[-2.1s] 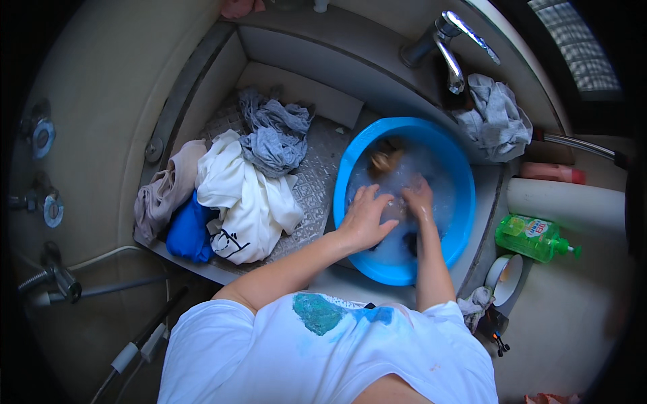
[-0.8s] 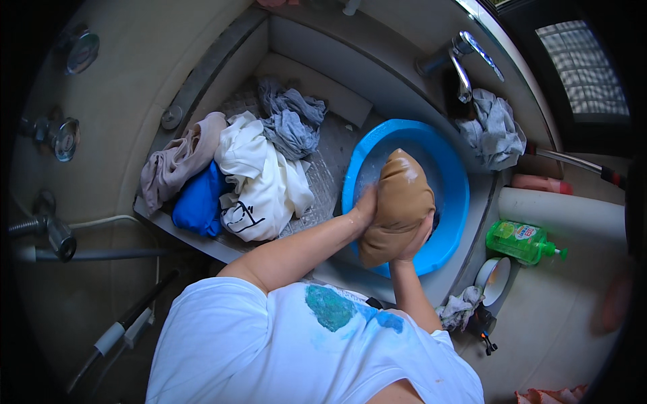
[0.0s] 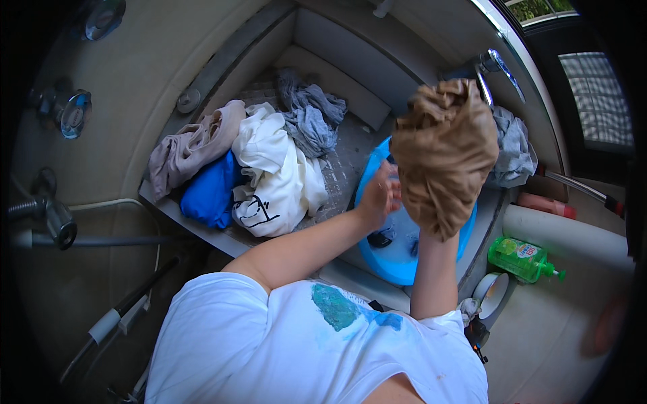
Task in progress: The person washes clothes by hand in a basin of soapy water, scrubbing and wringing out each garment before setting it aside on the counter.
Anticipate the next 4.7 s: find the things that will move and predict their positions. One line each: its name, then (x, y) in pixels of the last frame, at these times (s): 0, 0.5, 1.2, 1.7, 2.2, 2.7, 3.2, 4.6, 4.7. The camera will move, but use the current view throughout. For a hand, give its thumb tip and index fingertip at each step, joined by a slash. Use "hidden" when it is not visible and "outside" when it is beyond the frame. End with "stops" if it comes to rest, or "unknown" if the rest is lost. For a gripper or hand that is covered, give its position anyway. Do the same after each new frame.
brown garment: (445, 154) (332, 74) stops
navy patterned shorts with black lining: (382, 237) (382, 237) (392, 223) (386, 211) (404, 199) (402, 190) (419, 213) (399, 216) (398, 211)
left hand: (383, 160)/(406, 166) (415, 187)/(416, 194) (395, 177)/(395, 177) (391, 173)/(399, 183) (400, 172)/(394, 160) (403, 174)/(402, 168) (408, 187)/(405, 176) (423, 210)/(416, 207) (425, 219)/(418, 208)
right hand: (484, 152)/(462, 123) (410, 156)/(408, 149) (406, 199)/(408, 195) (372, 225)/(377, 215) (427, 206)/(431, 209) (381, 207)/(397, 189) (451, 223)/(444, 211) (394, 239)/(395, 225) (392, 240)/(394, 229)

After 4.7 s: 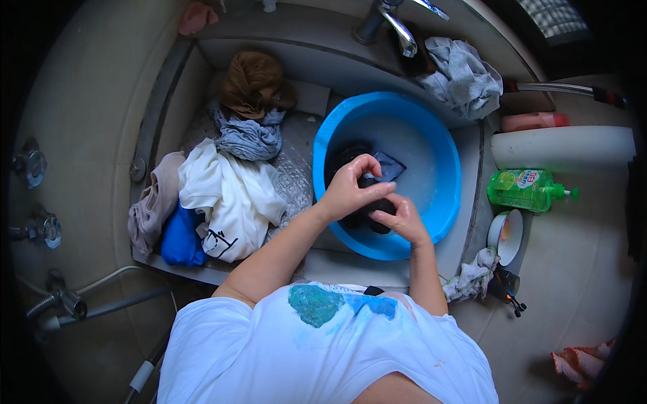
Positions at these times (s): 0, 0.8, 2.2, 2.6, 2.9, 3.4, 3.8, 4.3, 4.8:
navy patterned shorts with black lining: (366, 187) (380, 184) (361, 163) (372, 184) (394, 172) (411, 176) (402, 180) (376, 164) (391, 153)
left hand: (389, 188)/(380, 178) (366, 151)/(382, 156) (337, 132)/(355, 127) (398, 252)/(389, 231) (410, 237)/(410, 204) (386, 191)/(391, 176) (367, 157)/(375, 156) (355, 147)/(368, 134) (334, 130)/(342, 121)
right hand: (371, 219)/(372, 206) (418, 187)/(424, 171) (460, 180)/(459, 175) (364, 191)/(367, 168) (415, 171)/(412, 150) (432, 180)/(426, 158) (408, 190)/(408, 172) (359, 217)/(367, 208) (443, 180)/(441, 167)

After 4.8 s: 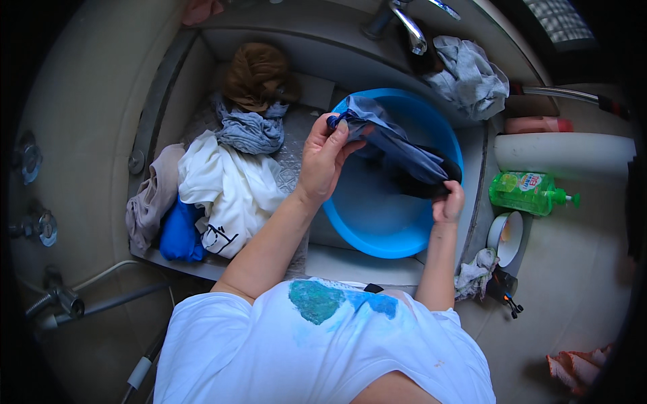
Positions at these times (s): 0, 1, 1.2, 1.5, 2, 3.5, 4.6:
navy patterned shorts with black lining: (396, 151) (413, 170) (418, 189) (412, 188) (426, 198) (427, 212) (399, 193)
left hand: (341, 126)/(350, 118) (389, 189)/(391, 183) (389, 170)/(394, 168) (403, 151)/(417, 152) (478, 253)/(464, 233) (431, 188)/(423, 166) (341, 143)/(343, 140)
right hand: (446, 180)/(445, 168) (477, 203)/(474, 190) (469, 198)/(470, 188) (433, 210)/(434, 201) (393, 225)/(398, 196) (429, 196)/(419, 178) (456, 218)/(443, 200)

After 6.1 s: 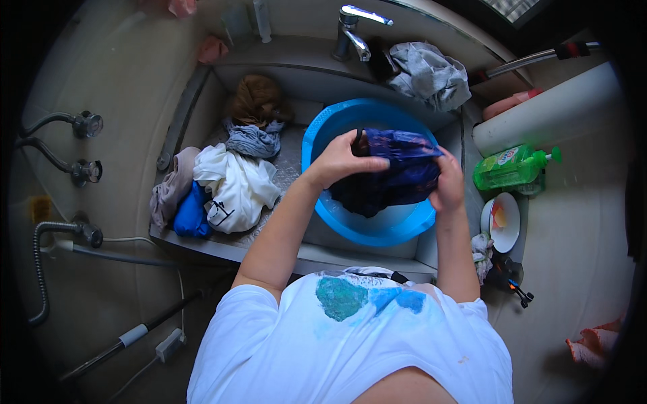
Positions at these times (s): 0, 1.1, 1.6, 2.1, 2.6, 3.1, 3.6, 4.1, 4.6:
navy patterned shorts with black lining: (389, 170) (398, 183) (380, 164) (405, 172) (389, 176) (384, 177) (387, 176) (382, 187) (390, 178)
left hand: (386, 162)/(384, 141) (375, 173)/(380, 171) (365, 124)/(388, 124) (357, 167)/(355, 162) (402, 170)/(404, 170) (359, 201)/(356, 193) (375, 183)/(373, 170) (367, 190)/(368, 185) (371, 189)/(369, 174)
right hand: (430, 153)/(420, 147) (442, 158)/(435, 148) (395, 191)/(394, 179) (473, 143)/(458, 134) (399, 179)/(409, 163) (407, 180)/(409, 168) (392, 183)/(390, 181) (383, 176)/(384, 178) (390, 175)/(395, 184)

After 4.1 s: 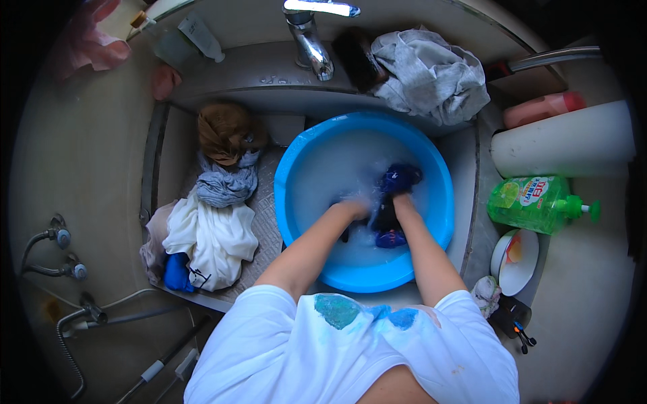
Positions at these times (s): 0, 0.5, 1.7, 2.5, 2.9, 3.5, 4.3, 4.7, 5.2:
navy patterned shorts with black lining: (384, 202) (391, 199) (423, 266) (350, 205) (343, 220) (375, 324) (366, 193) (365, 192) (389, 222)
left hand: (367, 208)/(368, 201) (368, 213)/(367, 193) (332, 254)/(334, 229) (352, 208)/(348, 201) (328, 202)/(330, 194) (148, 276)/(138, 270) (343, 220)/(346, 200) (340, 204)/(337, 189) (340, 199)/(349, 193)
right hand: (386, 189)/(387, 190) (390, 195)/(397, 203) (548, 248)/(544, 225) (360, 203)/(374, 178) (392, 193)/(394, 185) (583, 186)/(584, 155) (360, 221)/(360, 194) (383, 206)/(393, 182) (402, 230)/(407, 200)

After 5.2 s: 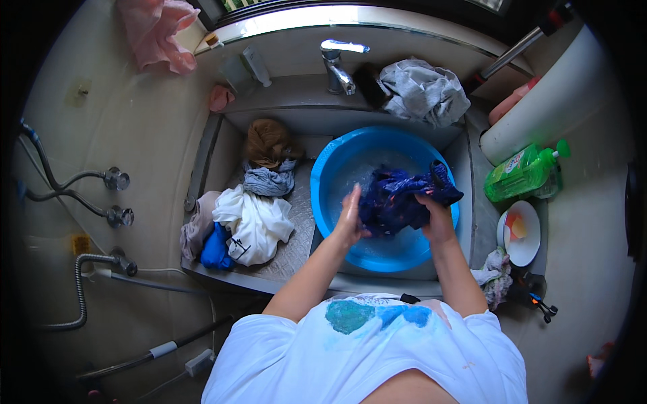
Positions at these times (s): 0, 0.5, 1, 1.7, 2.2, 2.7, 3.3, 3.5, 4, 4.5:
navy patterned shorts with black lining: (402, 199) (376, 207) (365, 194) (350, 210) (374, 204) (356, 188) (261, 170) (254, 169) stops
left hand: (364, 188)/(370, 190) (380, 192)/(388, 182) (372, 221)/(365, 211) (354, 172)/(372, 173) (363, 198)/(378, 199) (311, 180)/(343, 171) (263, 186)/(242, 176) (301, 177)/(287, 161) (369, 233)/(367, 215) (400, 179)/(401, 161)
right hand: (413, 200)/(414, 180) (382, 187)/(396, 172) (381, 207)/(383, 183) (351, 227)/(346, 215) (367, 187)/(377, 173) (405, 209)/(408, 208) (433, 213)/(436, 209) (446, 221)/(460, 203) (436, 226)/(462, 205) (438, 225)/(464, 204)

